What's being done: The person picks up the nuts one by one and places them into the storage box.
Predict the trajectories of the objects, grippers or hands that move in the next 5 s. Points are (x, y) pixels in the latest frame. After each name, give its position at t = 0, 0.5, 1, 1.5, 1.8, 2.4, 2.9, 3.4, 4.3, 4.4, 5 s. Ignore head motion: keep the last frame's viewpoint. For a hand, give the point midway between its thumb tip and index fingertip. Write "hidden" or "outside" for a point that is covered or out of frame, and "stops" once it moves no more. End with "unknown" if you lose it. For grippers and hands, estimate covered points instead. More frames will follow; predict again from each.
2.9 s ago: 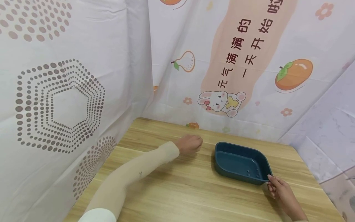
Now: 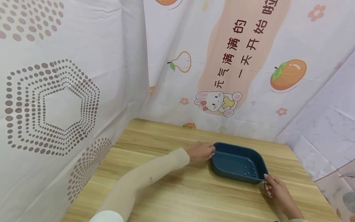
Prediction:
left hand: (212, 155) (197, 153) (180, 152) (165, 152) (162, 152) (163, 152) (163, 152) (163, 150) (163, 150) (163, 150) (165, 146)

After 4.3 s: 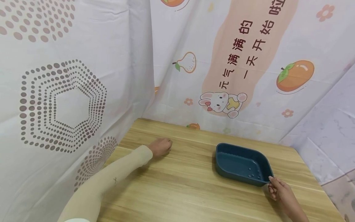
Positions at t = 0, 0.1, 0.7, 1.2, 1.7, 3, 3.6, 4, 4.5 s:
small metal nut: (170, 149) (170, 149) (171, 147) (175, 145) (181, 144) (200, 146) (207, 147) (214, 148) (217, 150)
left hand: (167, 150) (167, 149) (169, 145) (173, 145) (178, 146) (197, 149) (204, 150) (210, 152) (215, 155)

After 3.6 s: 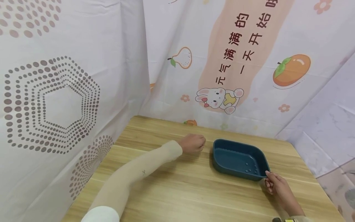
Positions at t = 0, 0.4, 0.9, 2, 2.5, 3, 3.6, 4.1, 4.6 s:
small metal nut: (204, 144) (211, 145) (214, 147) hidden hidden hidden hidden hidden hidden
left hand: (202, 147) (207, 149) (212, 151) (211, 151) (180, 134) (153, 131) (152, 135) (153, 135) unknown
right hand: (267, 177) (267, 177) (268, 177) (268, 178) (269, 167) (232, 143) (209, 138) (210, 139) (209, 141)

